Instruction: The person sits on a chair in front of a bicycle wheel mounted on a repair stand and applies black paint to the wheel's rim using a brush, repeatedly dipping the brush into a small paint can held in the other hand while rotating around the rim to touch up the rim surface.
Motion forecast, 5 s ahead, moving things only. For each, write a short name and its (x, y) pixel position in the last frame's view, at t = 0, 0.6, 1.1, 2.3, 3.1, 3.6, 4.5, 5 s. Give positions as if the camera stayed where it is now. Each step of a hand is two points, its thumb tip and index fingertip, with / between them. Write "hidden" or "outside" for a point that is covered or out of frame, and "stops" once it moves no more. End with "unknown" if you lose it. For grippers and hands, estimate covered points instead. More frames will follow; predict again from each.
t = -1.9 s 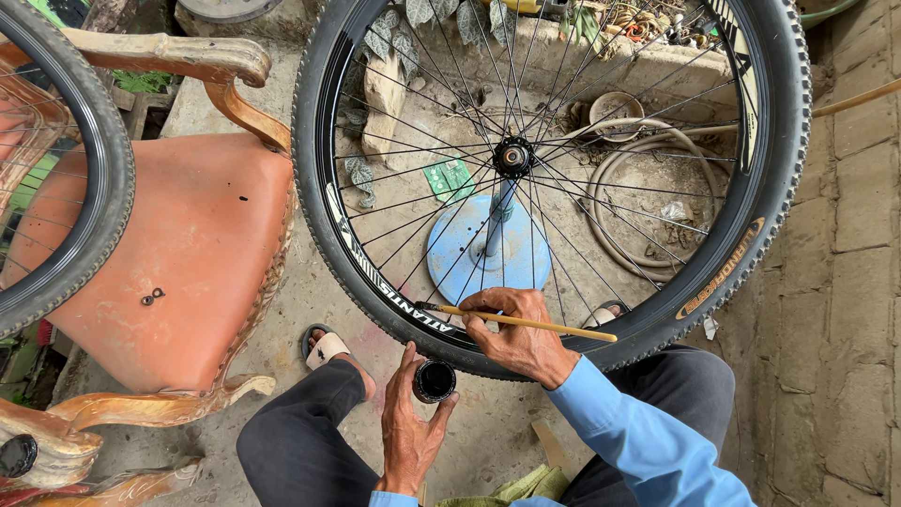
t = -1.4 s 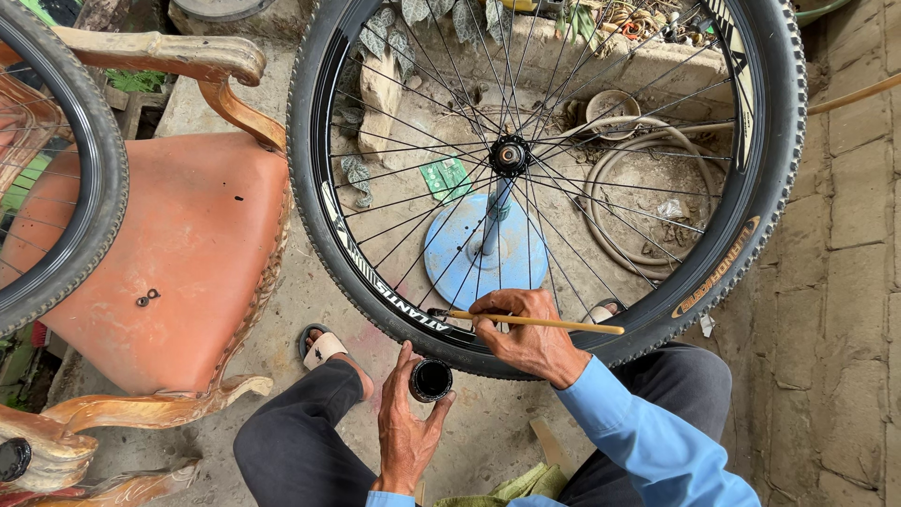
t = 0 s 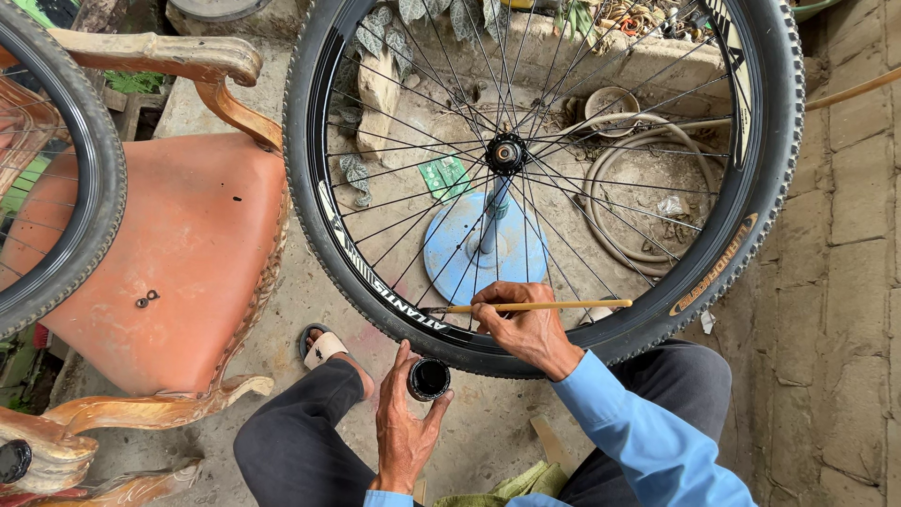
wooden paintbrush: (527, 306) (533, 312) (531, 310) (546, 308) (548, 307) (530, 307) (548, 310) (561, 307)
right hand: (482, 306)/(477, 306) (488, 317)/(482, 315) (486, 315)/(480, 313) (500, 312)/(493, 312) (503, 313)/(497, 313) (485, 311)/(479, 308) (502, 319)/(495, 315) (511, 311)/(505, 312)

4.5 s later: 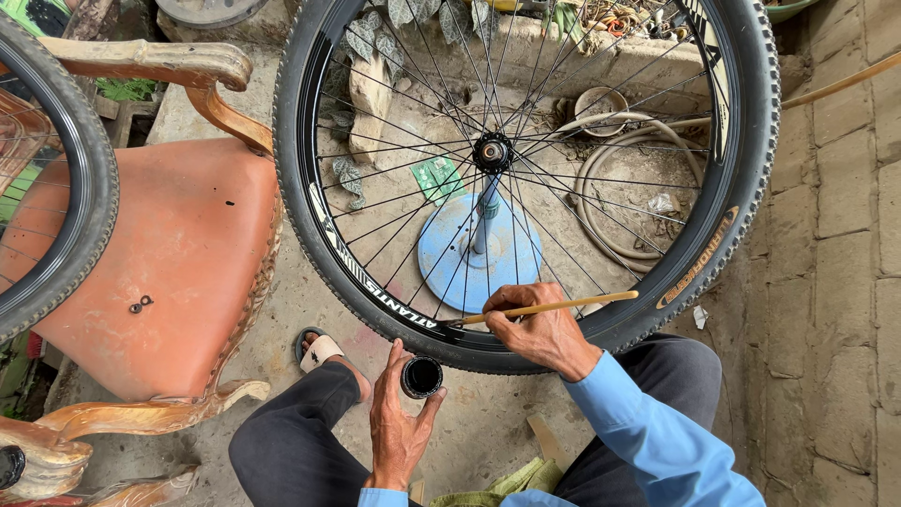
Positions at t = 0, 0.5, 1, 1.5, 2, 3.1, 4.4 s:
wooden paintbrush: (541, 307) (553, 303) (510, 309) (476, 300) (480, 304) (470, 288) (442, 269)
right hand: (496, 317)/(489, 313) (504, 308)/(498, 310) (462, 297)/(455, 291) (431, 294)/(427, 279) (438, 301)/(435, 287) (425, 279)/(425, 269) (402, 255)/(403, 247)

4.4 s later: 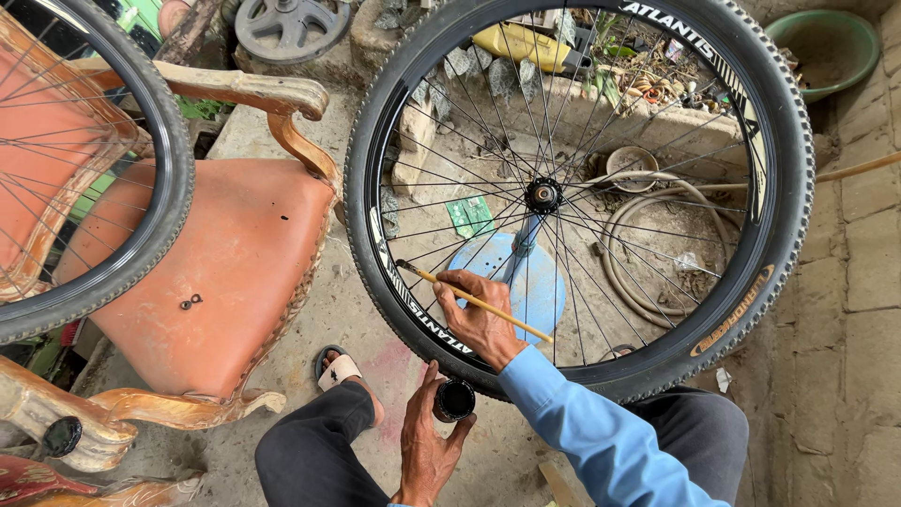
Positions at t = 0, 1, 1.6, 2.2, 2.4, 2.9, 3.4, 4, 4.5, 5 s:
wooden paintbrush: (474, 300) (653, 419) (592, 392) (563, 389) (564, 402) (544, 412) (542, 416) (550, 417) (555, 419) (574, 424)
small can of black paint: (453, 401) (456, 382) (476, 387) (477, 391) (472, 390) (472, 396) stops
left hand: (474, 417)/(442, 374) (478, 395)/(443, 349) (500, 403)/(458, 346) (500, 409)/(458, 352) (494, 411)/(454, 355) (490, 415)/(461, 368) (489, 417)/(461, 371) (491, 420)/(454, 364) stops
right hand: (438, 282)/(439, 275) (595, 383)/(592, 369) (537, 366)/(535, 356) (513, 366)/(512, 353) (514, 375)/(512, 361) (503, 386)/(494, 371) (500, 388)/(494, 370) (511, 390)/(503, 372) (514, 392)/(508, 374) (531, 396)/(525, 380)

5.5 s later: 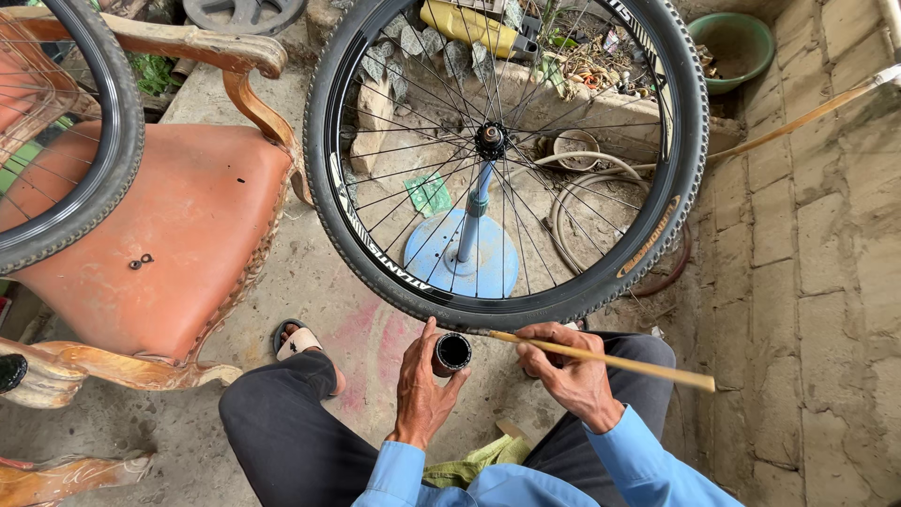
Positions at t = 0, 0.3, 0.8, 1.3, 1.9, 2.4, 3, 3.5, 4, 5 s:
wooden paintbrush: (588, 355) (565, 351) (545, 360) (592, 329) (560, 342) (564, 331) (590, 331) (574, 330) (536, 322) (556, 339)
small can of black paint: (450, 353) (453, 353) (458, 355) (455, 355) (454, 355) (444, 354) (432, 350) stops
left hand: (470, 372)/(437, 322) (470, 372)/(444, 323) (475, 373)/(440, 317) (473, 373)/(437, 318) (469, 377)/(434, 320) (461, 374)/(427, 318) (451, 368)/(418, 315) (457, 371)/(429, 326) (456, 373)/(422, 320) (453, 369)/(420, 318)
right hand: (525, 344)/(520, 336) (511, 351)/(504, 341) (498, 362)/(493, 349) (532, 328)/(527, 326) (503, 321)/(500, 310) (512, 318)/(505, 304) (540, 321)/(533, 309) (524, 319)/(516, 306) (476, 305)/(469, 294) (503, 328)/(495, 313)

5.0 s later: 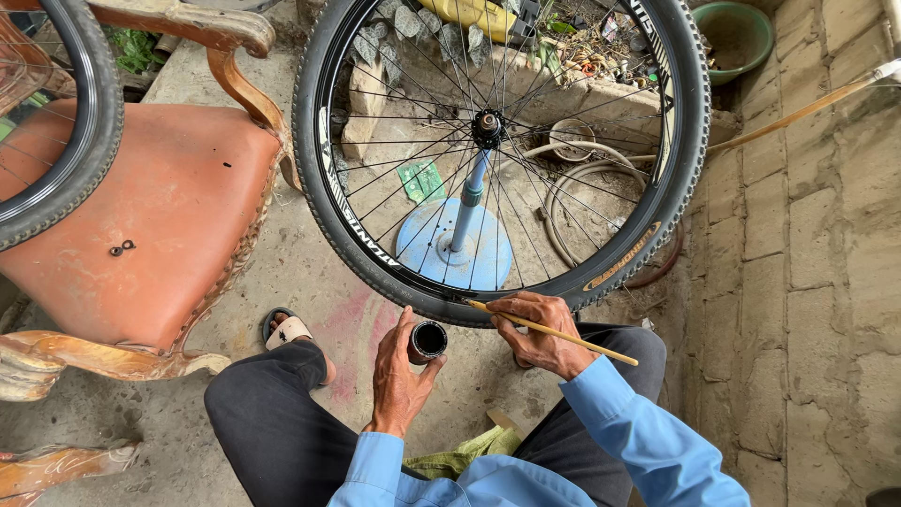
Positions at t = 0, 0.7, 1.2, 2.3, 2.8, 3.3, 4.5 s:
wooden paintbrush: (549, 331) (556, 321) (513, 287) (535, 292) (495, 305) (494, 311) (528, 326)
right hand: (496, 319)/(488, 305) (502, 304)/(496, 293) (460, 285)/(457, 277) (488, 291)/(481, 284) (446, 295)/(438, 284) (449, 303)/(441, 289) (484, 317)/(477, 303)

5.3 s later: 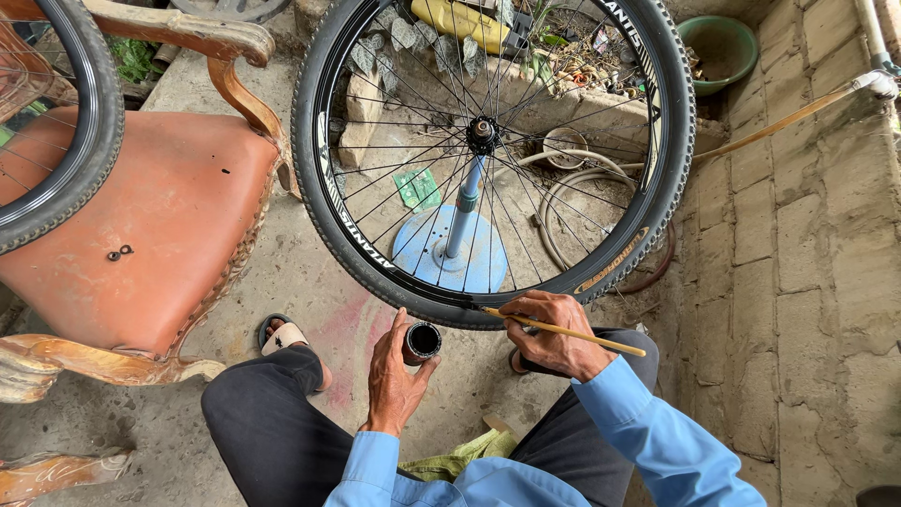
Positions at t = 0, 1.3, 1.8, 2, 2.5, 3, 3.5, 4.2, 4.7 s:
wooden paintbrush: (556, 328) (508, 342) (561, 341) (576, 327) (543, 321) (566, 327) (553, 325) (565, 325) (585, 326)
right hand: (511, 324)/(502, 308) (470, 350)/(460, 337) (514, 339)/(501, 330) (517, 315)/(510, 306) (498, 317)/(489, 304) (522, 323)/(513, 308) (505, 321)/(495, 308) (523, 324)/(513, 309) (537, 324)/(529, 309)

